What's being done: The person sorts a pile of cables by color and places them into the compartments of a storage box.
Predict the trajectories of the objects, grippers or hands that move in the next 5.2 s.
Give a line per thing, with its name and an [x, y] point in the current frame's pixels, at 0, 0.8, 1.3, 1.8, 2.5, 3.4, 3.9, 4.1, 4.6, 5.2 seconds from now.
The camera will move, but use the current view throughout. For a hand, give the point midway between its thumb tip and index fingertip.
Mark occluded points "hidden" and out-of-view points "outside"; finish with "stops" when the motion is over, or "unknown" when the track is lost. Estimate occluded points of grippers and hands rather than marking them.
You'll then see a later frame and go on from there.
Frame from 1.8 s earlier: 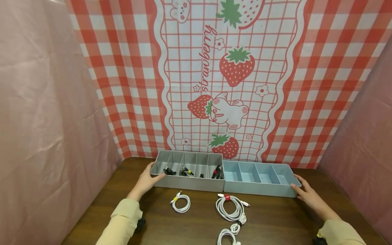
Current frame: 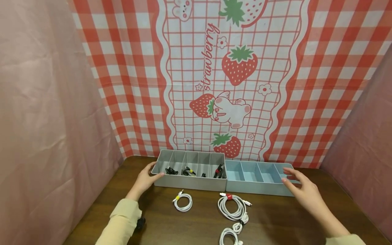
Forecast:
right hand: [284, 173] [265, 181] [252, 194] [242, 209] [235, 220] [229, 231] [230, 230] [230, 230] [230, 230] [234, 225]

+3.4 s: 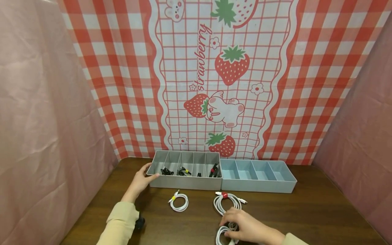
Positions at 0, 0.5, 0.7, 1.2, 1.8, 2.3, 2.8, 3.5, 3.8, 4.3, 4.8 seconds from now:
white coiled cable without colored tie: [225, 236] [226, 236] [226, 236] [225, 235] [226, 231] [228, 221] [231, 209] [234, 193] [235, 186] [237, 176] [236, 169]
right hand: [225, 229] [226, 228] [226, 228] [226, 227] [229, 222] [232, 211] [235, 200] [240, 186] [242, 179] [243, 170] [244, 163]

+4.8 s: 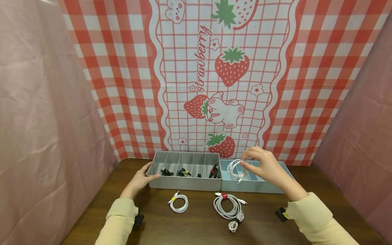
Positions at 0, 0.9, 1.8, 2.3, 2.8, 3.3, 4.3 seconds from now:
white coiled cable without colored tie: [236, 169] [234, 156] [233, 156] [232, 162] [230, 166] [229, 169] [228, 172]
right hand: [244, 164] [242, 150] [239, 151] [238, 157] [236, 162] [234, 164] [234, 167]

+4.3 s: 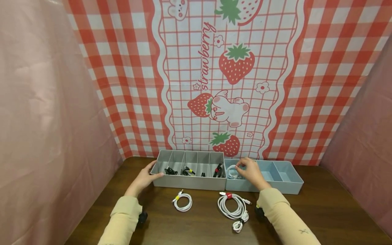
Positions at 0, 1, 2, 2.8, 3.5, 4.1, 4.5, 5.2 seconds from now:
right hand: [239, 167] [240, 166] [245, 161] [249, 162] [250, 169] [252, 181] [250, 194] [249, 207]

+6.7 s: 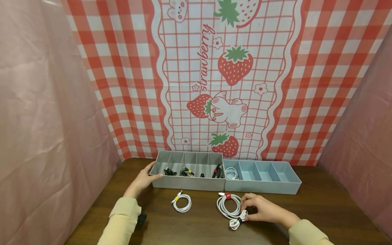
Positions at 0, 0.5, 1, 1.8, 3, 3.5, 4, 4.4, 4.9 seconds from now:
white bundled cable with black tie: [239, 220] [238, 216] [240, 214] [240, 208] [247, 193] [249, 186] [250, 177] [250, 170] [252, 167]
right hand: [246, 215] [246, 212] [246, 210] [246, 204] [252, 187] [255, 182] [257, 175] [258, 169] [258, 167]

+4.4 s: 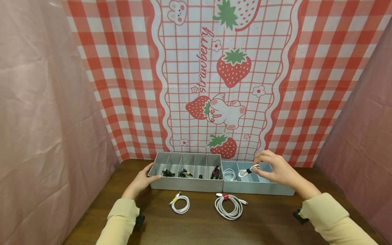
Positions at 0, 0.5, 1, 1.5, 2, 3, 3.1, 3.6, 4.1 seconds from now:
white bundled cable with black tie: [249, 171] [250, 168] [250, 168] [250, 169] [251, 173] [253, 179] stops

